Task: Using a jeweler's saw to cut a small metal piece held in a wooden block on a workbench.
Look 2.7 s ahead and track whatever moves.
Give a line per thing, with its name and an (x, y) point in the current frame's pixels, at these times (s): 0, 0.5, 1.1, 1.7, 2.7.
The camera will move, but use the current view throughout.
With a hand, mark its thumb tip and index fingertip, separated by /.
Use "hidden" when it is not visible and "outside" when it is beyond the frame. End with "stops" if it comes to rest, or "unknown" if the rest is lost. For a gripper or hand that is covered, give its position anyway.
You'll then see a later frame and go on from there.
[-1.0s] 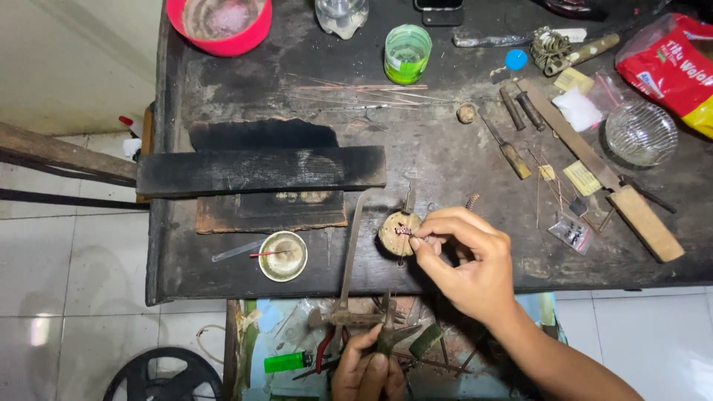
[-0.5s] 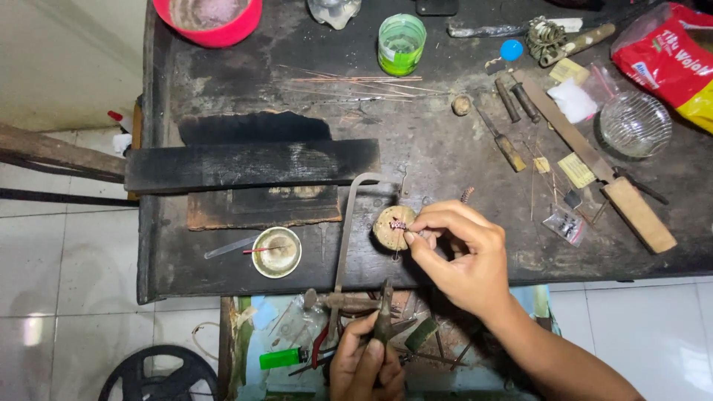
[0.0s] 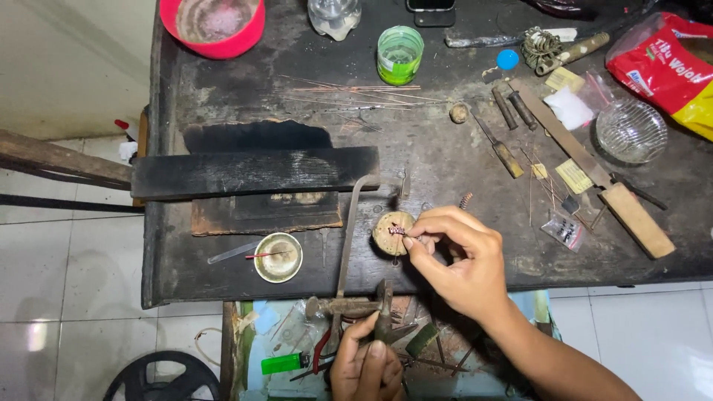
left hand: (380, 341)/(385, 315) (378, 346)/(385, 323) (377, 352)/(384, 329) (377, 354)/(387, 335) (373, 351)/(381, 332)

